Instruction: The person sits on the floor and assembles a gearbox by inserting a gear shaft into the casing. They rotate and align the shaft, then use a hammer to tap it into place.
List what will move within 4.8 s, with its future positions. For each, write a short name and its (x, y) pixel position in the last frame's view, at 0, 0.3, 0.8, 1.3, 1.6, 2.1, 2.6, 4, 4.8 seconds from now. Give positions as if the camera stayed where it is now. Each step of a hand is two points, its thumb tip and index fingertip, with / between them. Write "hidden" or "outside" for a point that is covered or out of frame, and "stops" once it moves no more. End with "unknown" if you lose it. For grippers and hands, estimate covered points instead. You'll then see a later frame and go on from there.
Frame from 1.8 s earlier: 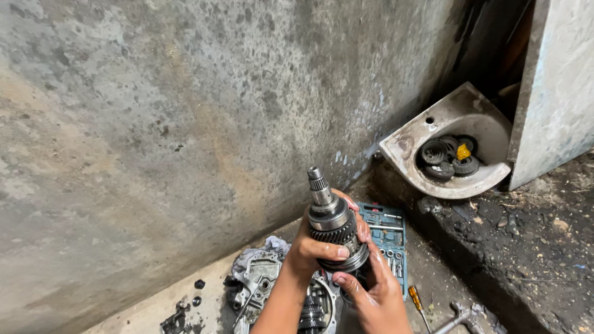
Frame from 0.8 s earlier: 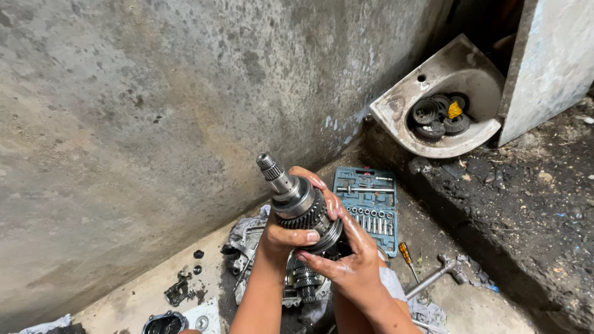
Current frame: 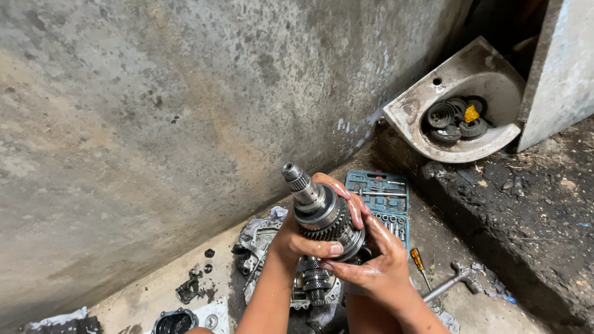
steel gear shaft assembly: (326, 219) (330, 220) (327, 223) (330, 229) (327, 230) (330, 236) (334, 243) (333, 256) (341, 261)
left hand: (337, 250)/(341, 194) (342, 253)/(347, 198) (345, 253)/(344, 198) (349, 260)/(347, 204) (349, 259)/(346, 204) (353, 266)/(351, 211) (359, 274)/(356, 217) (362, 283)/(357, 225) (370, 288)/(365, 227)
right hand: (328, 265)/(356, 212) (331, 270)/(354, 212) (328, 268)/(356, 206) (333, 276)/(372, 217) (329, 279)/(369, 222) (328, 280)/(377, 232) (340, 278)/(380, 245) (352, 309)/(374, 233) (346, 287)/(393, 243)

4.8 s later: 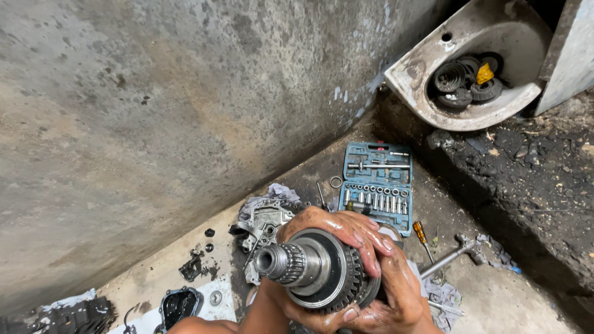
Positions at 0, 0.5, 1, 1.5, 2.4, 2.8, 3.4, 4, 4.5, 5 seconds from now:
steel gear shaft assembly: (322, 271) (323, 274) (315, 261) (318, 262) (321, 265) (322, 262) (322, 265) (318, 254) stops
left hand: (352, 310)/(346, 237) (360, 315)/(349, 236) (346, 298)/(338, 233) (353, 301)/(347, 229) (360, 302)/(352, 237) (363, 297)/(357, 234) (355, 301)/(358, 233) (356, 292)/(354, 224) (354, 291)/(352, 221) (359, 293)/(358, 225)
right hand: (332, 292)/(385, 245) (335, 292)/(391, 241) (347, 311)/(356, 227) (341, 311)/(360, 231) (336, 305)/(386, 245) (340, 301)/(390, 256) (340, 305)/(370, 226) (346, 300)/(372, 229) (333, 304)/(374, 226) (329, 296)/(381, 229)

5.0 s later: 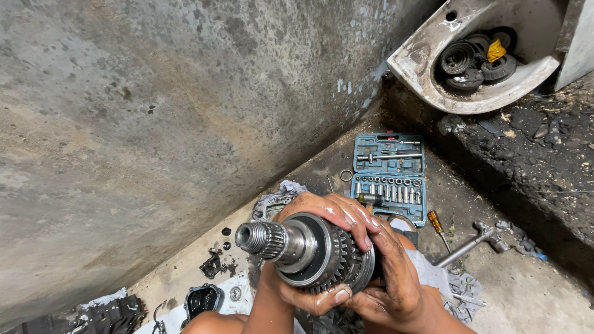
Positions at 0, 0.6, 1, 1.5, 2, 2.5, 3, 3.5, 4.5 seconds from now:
steel gear shaft assembly: (315, 251) (317, 253) (315, 245) (309, 233) (306, 234) (301, 229) (290, 219) (281, 221) (278, 222)
left hand: (347, 291)/(344, 223) (350, 293)/(345, 222) (347, 285)/(342, 217) (338, 284)/(322, 187) (345, 265)/(316, 193) (339, 255)/(313, 190) (327, 243)/(303, 185) (312, 246)/(289, 187) (309, 245)/(283, 187)
right hand: (329, 293)/(375, 225) (333, 287)/(378, 228) (335, 283)/(377, 225) (325, 276)/(363, 216) (322, 272)/(364, 215) (322, 278)/(356, 214) (316, 271)/(323, 203) (316, 269)/(322, 203) (299, 270)/(295, 196)

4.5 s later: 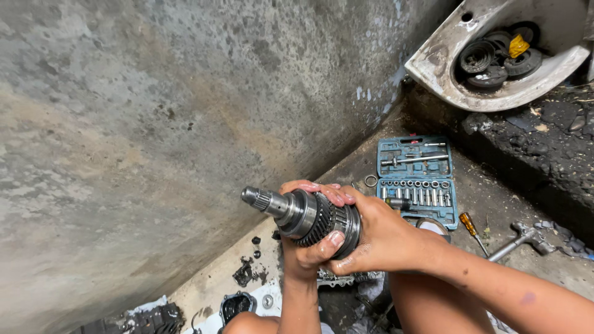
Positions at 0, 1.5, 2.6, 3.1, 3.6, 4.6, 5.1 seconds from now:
steel gear shaft assembly: (310, 219) (357, 194) (387, 188) (390, 202) (397, 193) (380, 200) (371, 203)
left hand: (340, 237)/(313, 186) (280, 186)/(359, 151) (367, 240)/(387, 151) (376, 254)/(403, 171) (394, 242)/(402, 168) (382, 239)/(373, 162) (370, 243)/(369, 172)
right hand: (331, 265)/(324, 196) (360, 243)/(345, 183) (405, 230)/(378, 161) (425, 244)/(372, 195) (440, 229)/(381, 188) (416, 238)/(361, 179) (406, 244)/(353, 198)

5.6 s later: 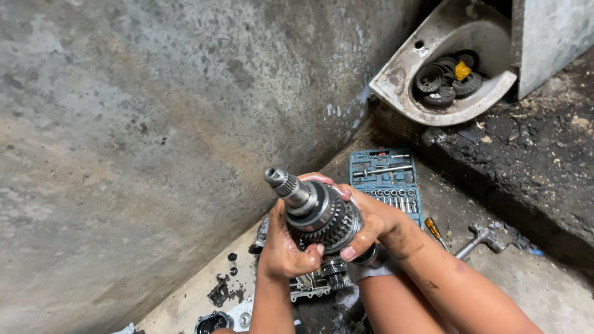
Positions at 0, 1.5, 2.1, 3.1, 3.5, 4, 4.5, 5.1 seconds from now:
steel gear shaft assembly: (320, 214) (356, 196) (376, 195) (389, 190) (338, 212) (337, 210) (332, 215) (332, 207)
left hand: (320, 246)/(323, 182) (348, 228)/(331, 163) (351, 237)/(345, 167) (352, 219)/(356, 158) (345, 245)/(327, 170) (355, 223)/(342, 175) (353, 227)/(344, 186) (341, 224)/(349, 180)
right hand: (350, 254)/(309, 218) (384, 235)/(337, 189) (415, 229)/(353, 192) (413, 220)/(376, 173) (341, 256)/(340, 186) (334, 253)/(346, 187) (328, 258)/(345, 189) (329, 252)/(354, 185)

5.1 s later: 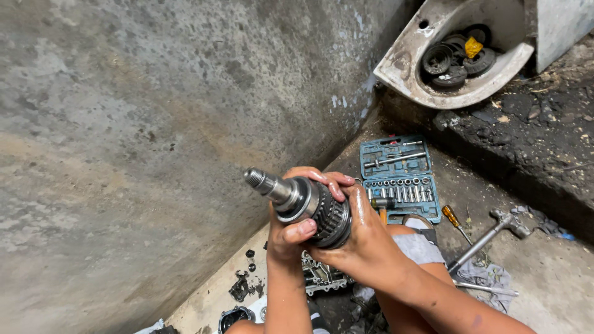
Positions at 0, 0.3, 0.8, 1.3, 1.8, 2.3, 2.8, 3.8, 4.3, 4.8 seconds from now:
steel gear shaft assembly: (307, 206) (317, 195) (330, 191) (330, 197) (338, 197) (336, 197) (338, 188) (340, 185) (345, 203) (340, 205)
left hand: (312, 224)/(322, 178) (319, 212)/(326, 164) (339, 207)/(339, 158) (344, 207)/(336, 165) (355, 216)/(350, 166) (352, 216)/(347, 167) (356, 200)/(352, 161) (353, 191)/(340, 160) (365, 218)/(355, 174) (348, 226)/(351, 165)
right hand: (310, 250)/(332, 182) (318, 244)/(332, 174) (324, 239)/(341, 168) (342, 245)/(337, 177) (342, 245)/(341, 186) (341, 249)/(338, 185) (348, 237)/(339, 176) (347, 237)/(341, 191) (338, 246)/(338, 181) (330, 237)/(337, 196)

